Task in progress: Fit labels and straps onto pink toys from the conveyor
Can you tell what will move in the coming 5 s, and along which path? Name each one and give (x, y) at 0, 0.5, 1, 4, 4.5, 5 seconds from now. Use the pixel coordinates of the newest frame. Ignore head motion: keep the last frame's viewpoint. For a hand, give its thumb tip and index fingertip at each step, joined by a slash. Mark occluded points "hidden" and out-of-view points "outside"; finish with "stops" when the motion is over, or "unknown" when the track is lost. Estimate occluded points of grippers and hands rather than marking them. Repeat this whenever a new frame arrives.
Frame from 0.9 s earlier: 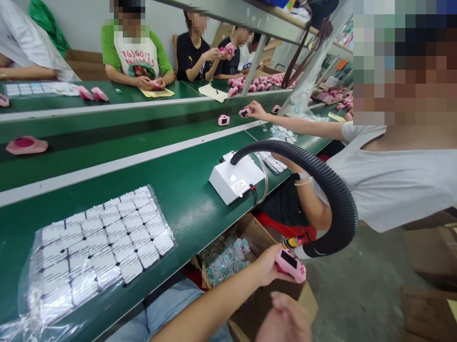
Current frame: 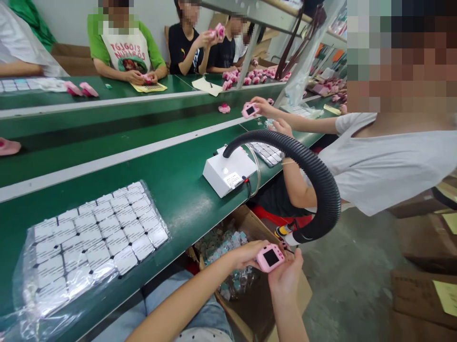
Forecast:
pink toy camera: (270, 257) (159, 316) outside outside stops
black-framed screen cover: (289, 251) (227, 286) (184, 327) outside stops
left hand: (269, 242)/(272, 249) (155, 314)/(181, 273) outside/(95, 318) (57, 184)/(64, 179) (56, 185)/(63, 181) (29, 180)/(32, 172)
right hand: (297, 247)/(284, 245) (216, 303)/(218, 278) outside/(127, 316) unknown

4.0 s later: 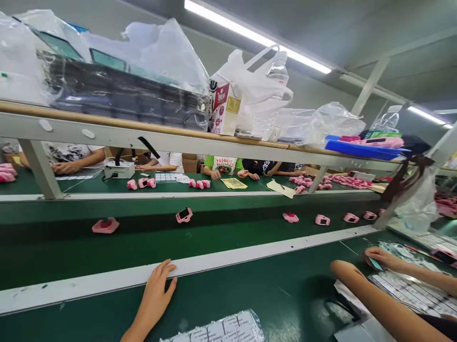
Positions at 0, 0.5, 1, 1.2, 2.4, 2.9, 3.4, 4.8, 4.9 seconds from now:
pink toy camera: hidden hidden hidden (311, 327) hidden outside outside outside outside
left hand: (174, 276)/(176, 268) (174, 278)/(177, 273) (175, 277)/(174, 264) (206, 334)/(218, 308) unknown

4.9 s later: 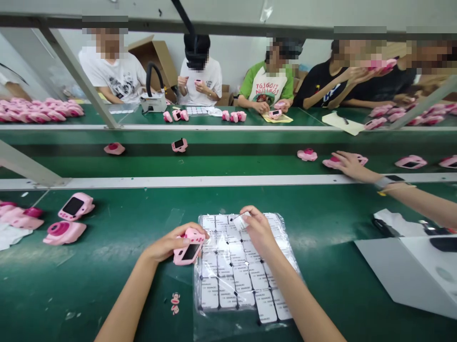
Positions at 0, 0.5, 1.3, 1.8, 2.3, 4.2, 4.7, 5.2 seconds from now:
pink toy camera: (189, 247) outside outside outside outside outside outside outside
black-framed screen cover: (241, 222) outside outside outside outside hidden hidden hidden
white and teal backing paper: (241, 222) outside outside outside outside hidden hidden hidden
left hand: (194, 245)/(207, 238) outside outside unknown
right hand: (243, 219)/(242, 218) outside outside unknown

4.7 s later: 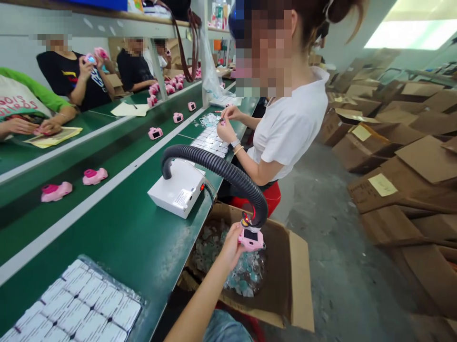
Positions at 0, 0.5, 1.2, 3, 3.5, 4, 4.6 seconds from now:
pink toy camera: (251, 238) (183, 287) hidden outside outside stops
pink toy camera: (155, 133) (155, 133) (155, 133) (155, 133) (155, 133) (130, 151) (68, 177)
left hand: (243, 225)/(246, 224) (175, 264)/(186, 265) outside outside outside outside outside

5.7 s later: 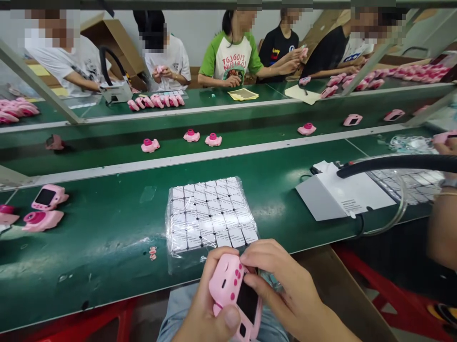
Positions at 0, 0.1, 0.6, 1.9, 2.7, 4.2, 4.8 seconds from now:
pink toy camera: (237, 294) (235, 301) (230, 303) (226, 290) (230, 270) (174, 215) (170, 216)
left hand: (233, 314)/(237, 258) (233, 315)/(234, 259) (236, 301)/(228, 257) (228, 298)/(230, 259) (238, 271)/(227, 248) (192, 218)/(194, 216) (193, 212)/(193, 214)
right hand: (251, 277)/(242, 266) (252, 278)/(241, 269) (247, 283)/(234, 272) (237, 275)/(234, 267) (243, 257)/(238, 266) (235, 264)/(225, 266) (206, 225)/(198, 223)

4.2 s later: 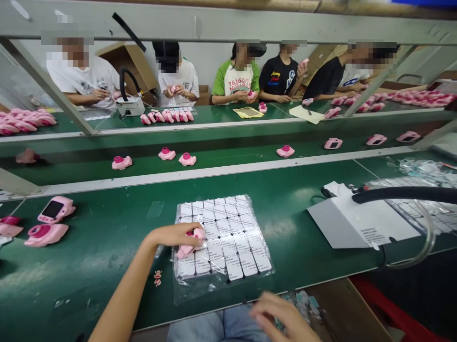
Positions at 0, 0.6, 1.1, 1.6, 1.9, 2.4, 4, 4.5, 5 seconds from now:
pink toy camera: (190, 242) (190, 241) (199, 299) outside outside (268, 335) outside outside (382, 325)
black-framed screen cover: hidden (214, 251) (251, 323) outside (253, 324) (267, 306) hidden hidden outside
white and teal backing paper: hidden (214, 251) (251, 323) outside outside outside hidden hidden hidden
left hand: (203, 241)/(204, 238) (203, 234)/(202, 235) (200, 294)/(220, 282) outside outside/(272, 330) (263, 331)/(277, 296) outside outside (363, 282)/(371, 298)
right hand: (249, 298)/(237, 298) (216, 248)/(208, 245) (250, 317)/(250, 304) outside outside (347, 339)/(335, 322) unknown

